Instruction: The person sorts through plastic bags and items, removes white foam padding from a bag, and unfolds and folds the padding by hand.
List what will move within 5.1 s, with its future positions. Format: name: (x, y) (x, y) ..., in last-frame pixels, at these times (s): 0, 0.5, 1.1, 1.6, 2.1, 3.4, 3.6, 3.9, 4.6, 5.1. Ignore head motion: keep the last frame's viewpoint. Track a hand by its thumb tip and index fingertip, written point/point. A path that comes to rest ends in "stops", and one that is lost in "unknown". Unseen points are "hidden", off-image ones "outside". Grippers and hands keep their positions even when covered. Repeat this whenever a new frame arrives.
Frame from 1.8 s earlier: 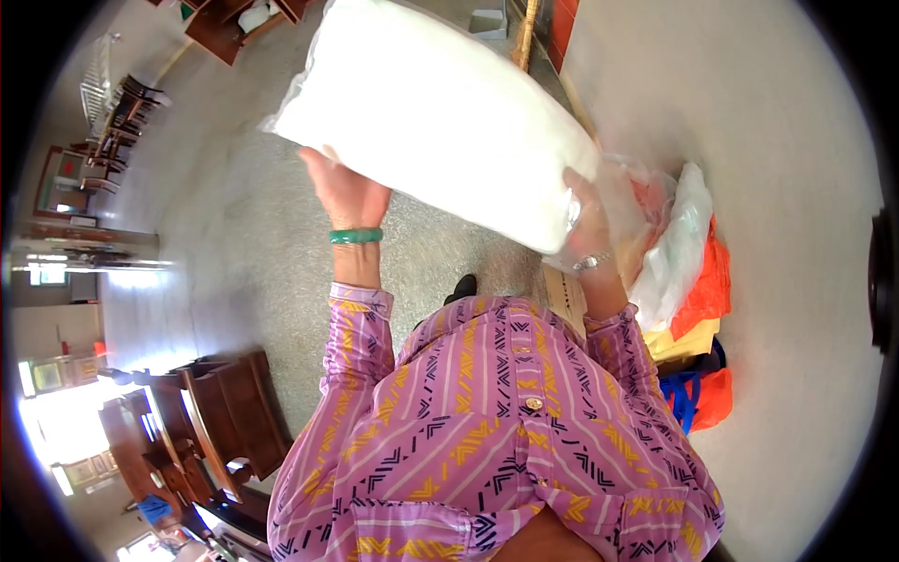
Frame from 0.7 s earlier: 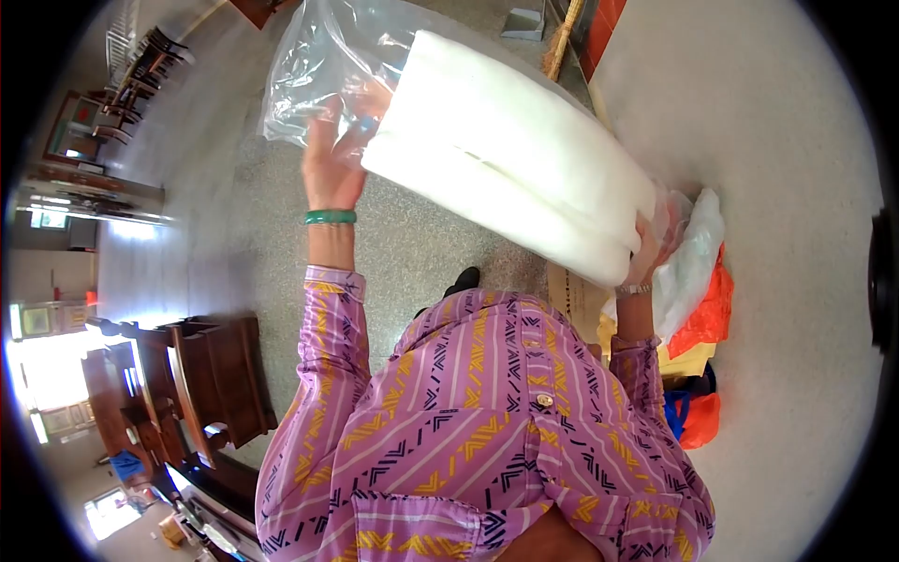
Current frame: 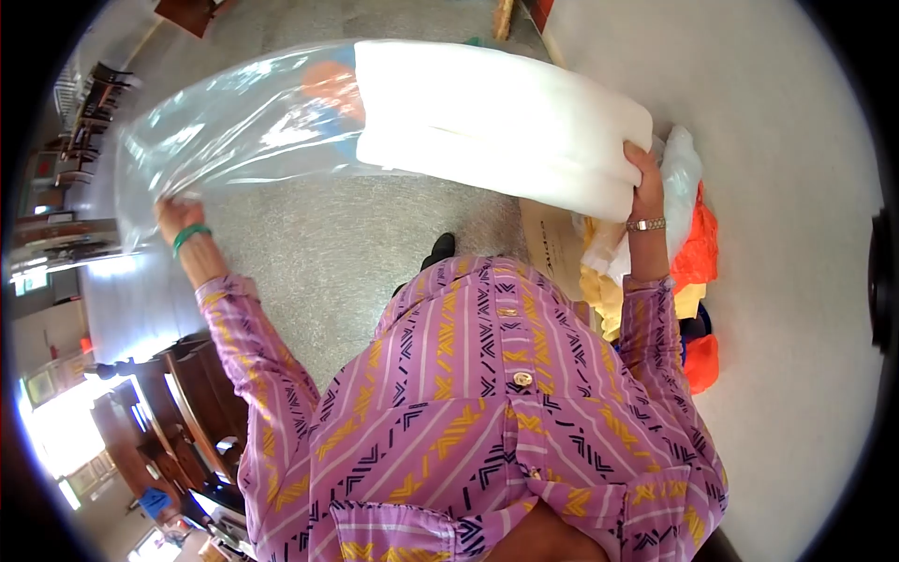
white folded padding: (503, 124) (539, 117) (368, 195) (401, 171) (413, 106) (224, 250) (193, 285) (178, 294) (171, 259) (204, 175)
clear plastic bag: (288, 115) (277, 238) (291, 149) (268, 155) (311, 229) (202, 351) (197, 352) (190, 353) (178, 354) (203, 411)
left hand: (160, 199)/(164, 187) (219, 255)/(221, 250) (325, 173)/(340, 157) (290, 171)/(307, 150) (269, 254)/(274, 241) (239, 294)/(226, 277) (197, 357)/(188, 327) (198, 358)/(191, 335) (177, 354)/(182, 328) (207, 441)/(204, 440)
right hand: (629, 147)/(619, 128) (581, 103)/(593, 83) (438, 254)/(393, 252) (453, 191)/(439, 135) (520, 74)/(496, 70) (252, 209)/(233, 166) (190, 195)/(191, 187) (149, 235)/(153, 216) (143, 224)/(141, 209) (184, 144)/(174, 136)

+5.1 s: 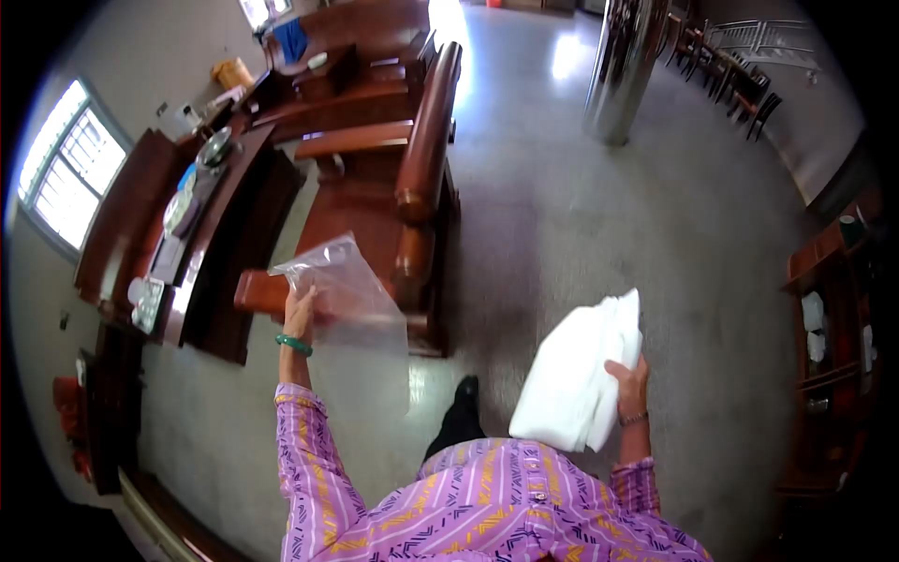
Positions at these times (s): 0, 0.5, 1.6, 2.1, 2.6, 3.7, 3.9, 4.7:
white folded padding: (579, 377) (594, 321) (588, 284) (592, 267) (583, 268) (565, 293) (561, 279) (553, 250)
clear plastic bag: (348, 292) (375, 289) hidden hidden hidden hidden hidden (490, 231)
left hand: (316, 286)/(315, 273) (377, 303)/(360, 280) (468, 330)/(466, 337) (570, 284)/(567, 276) (516, 289)/(512, 301) (505, 274)/(508, 272) (507, 257)/(508, 252) (566, 275)/(552, 256)
right hand: (613, 365)/(621, 343) (632, 311)/(648, 296) (614, 263)/(626, 258) (612, 248)/(617, 243) (609, 245)/(613, 240) (628, 270)/(631, 267) (627, 276)/(630, 272) (568, 253)/(561, 251)

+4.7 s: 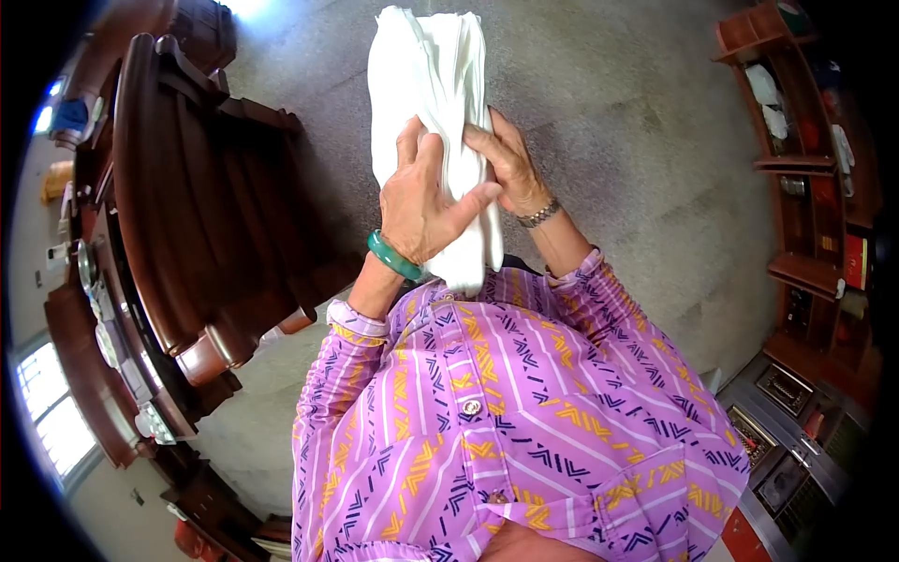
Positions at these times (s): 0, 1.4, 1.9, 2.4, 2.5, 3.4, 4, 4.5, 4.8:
white folded padding: (438, 133) (469, 139) (479, 151) (476, 152) (475, 153) (476, 152) (472, 156) (470, 165) (475, 167)
left hand: (485, 182)/(442, 149) (482, 142)/(470, 133) (471, 112)/(469, 122) (433, 97)/(441, 109) (424, 96)/(432, 108) (458, 143)/(441, 138) (413, 134)/(421, 119) (418, 148)/(422, 131) (418, 148)/(426, 132)
right hand: (470, 128)/(454, 114) (503, 138)/(488, 116) (493, 160)/(490, 129) (506, 161)/(490, 129) (513, 160)/(494, 126) (513, 154)/(490, 127) (533, 152)/(506, 135) (544, 150)/(518, 131) (547, 140)/(520, 126)

